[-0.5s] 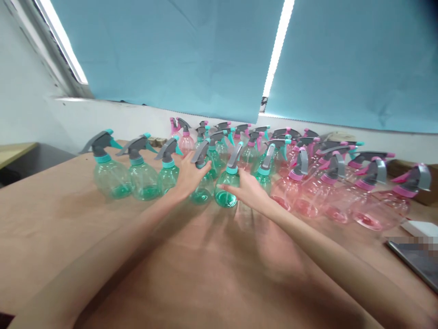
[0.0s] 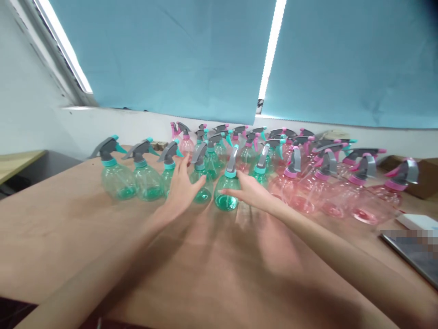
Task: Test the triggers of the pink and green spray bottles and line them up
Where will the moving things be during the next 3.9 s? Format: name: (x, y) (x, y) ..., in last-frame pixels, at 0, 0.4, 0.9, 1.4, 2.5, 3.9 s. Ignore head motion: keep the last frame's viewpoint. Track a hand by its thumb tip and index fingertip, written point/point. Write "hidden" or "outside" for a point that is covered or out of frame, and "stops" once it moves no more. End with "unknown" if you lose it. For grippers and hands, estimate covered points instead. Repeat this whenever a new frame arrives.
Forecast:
green spray bottle: (228, 186) (236, 213) (285, 245) (280, 228) (280, 220) (278, 222)
left hand: (203, 176)/(193, 155) (229, 209)/(219, 184) (297, 216)/(299, 200) (285, 200)/(294, 194) (296, 203)/(294, 193) (292, 204)/(291, 192)
right hand: (220, 191)/(227, 175) (231, 222)/(230, 200) (274, 262)/(281, 234) (285, 240)/(282, 227) (286, 252)/(274, 222) (287, 250)/(274, 222)

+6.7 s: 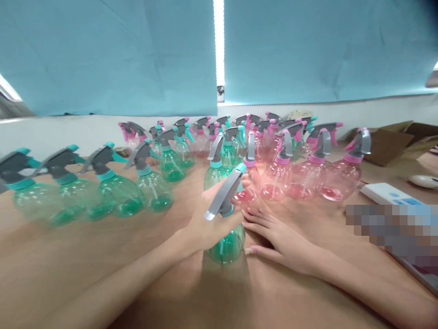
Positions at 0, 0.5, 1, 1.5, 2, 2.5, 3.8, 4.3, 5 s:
left hand: (235, 210)/(247, 190) (235, 210)/(249, 183) (236, 210)/(245, 196) (238, 206)/(239, 201) (237, 208)/(244, 192) (239, 206)/(240, 198) (239, 211)/(249, 180) (239, 210)/(247, 182) (240, 209)/(243, 199)

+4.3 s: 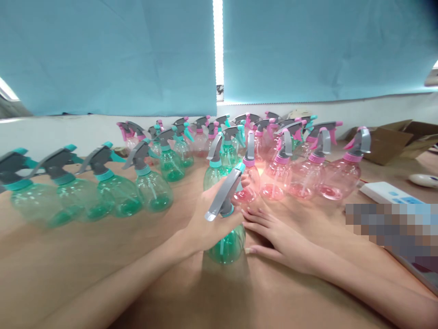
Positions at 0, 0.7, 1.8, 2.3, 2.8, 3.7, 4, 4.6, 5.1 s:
left hand: (238, 209)/(246, 182) (240, 209)/(243, 199) (236, 207)/(242, 195) (238, 206)/(243, 192) (237, 208)/(245, 183) (237, 209)/(244, 192) (236, 209)/(242, 194) (234, 209)/(241, 195) (240, 204)/(244, 184)

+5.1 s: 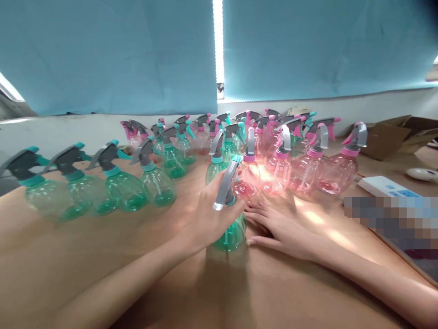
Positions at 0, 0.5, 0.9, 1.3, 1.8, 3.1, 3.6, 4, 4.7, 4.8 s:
green spray bottle: (229, 219) (211, 221) (179, 224) (183, 198) (186, 184) (187, 178) stops
green spray bottle: (215, 171) (215, 171) (215, 171) (215, 171) (215, 171) (214, 176) (216, 175) (218, 184) (246, 240) (242, 238)
left hand: (240, 196)/(244, 178) (221, 199)/(221, 171) (190, 202)/(180, 179) (161, 212)/(157, 198) (167, 219)/(170, 214) (193, 215)/(196, 208) (197, 209)/(200, 199) (203, 212)/(206, 210) (262, 202)/(257, 187) (254, 200)/(255, 187)
right hand: (249, 243)/(240, 219) (222, 248)/(221, 209) (170, 238)/(181, 214) (173, 207)/(187, 186) (175, 189)/(191, 176) (214, 180)/(223, 161) (210, 177)/(217, 167) (211, 187)/(221, 170) (239, 255)/(239, 209) (248, 245)/(243, 211)

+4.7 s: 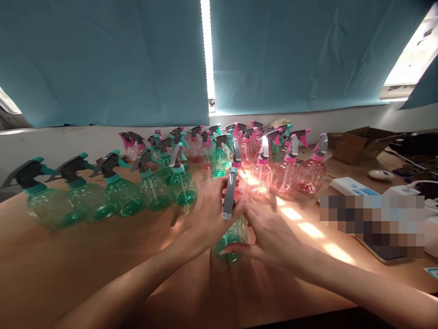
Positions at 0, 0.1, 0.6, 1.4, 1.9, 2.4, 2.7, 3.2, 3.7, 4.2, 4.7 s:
green spray bottle: (231, 231) (228, 230) (222, 218) (222, 216) stops
left hand: (243, 199)/(240, 188) (238, 198)/(238, 188) (227, 193)/(231, 190) (230, 193)/(233, 189) (231, 192)/(230, 190) (232, 192)/(231, 191) (231, 191)/(231, 190) (232, 195)/(237, 186) (229, 196)/(237, 193) (232, 197)/(242, 184) (235, 199)/(244, 179)
right hand: (226, 245)/(227, 207) (234, 237)/(231, 210) (239, 220)/(232, 213) (239, 224)/(231, 216) (240, 225)/(232, 216) (240, 226)/(232, 215) (239, 226)/(231, 215) stops

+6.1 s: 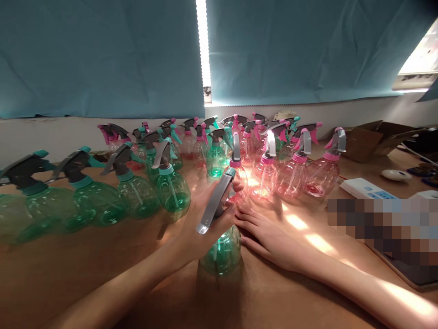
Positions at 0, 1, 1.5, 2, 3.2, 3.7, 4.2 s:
left hand: (234, 208)/(243, 189) (231, 206)/(241, 191) (235, 207)/(239, 191) (235, 207)/(240, 188) (232, 214)/(243, 203) (230, 212)/(239, 198) (233, 207)/(239, 189)

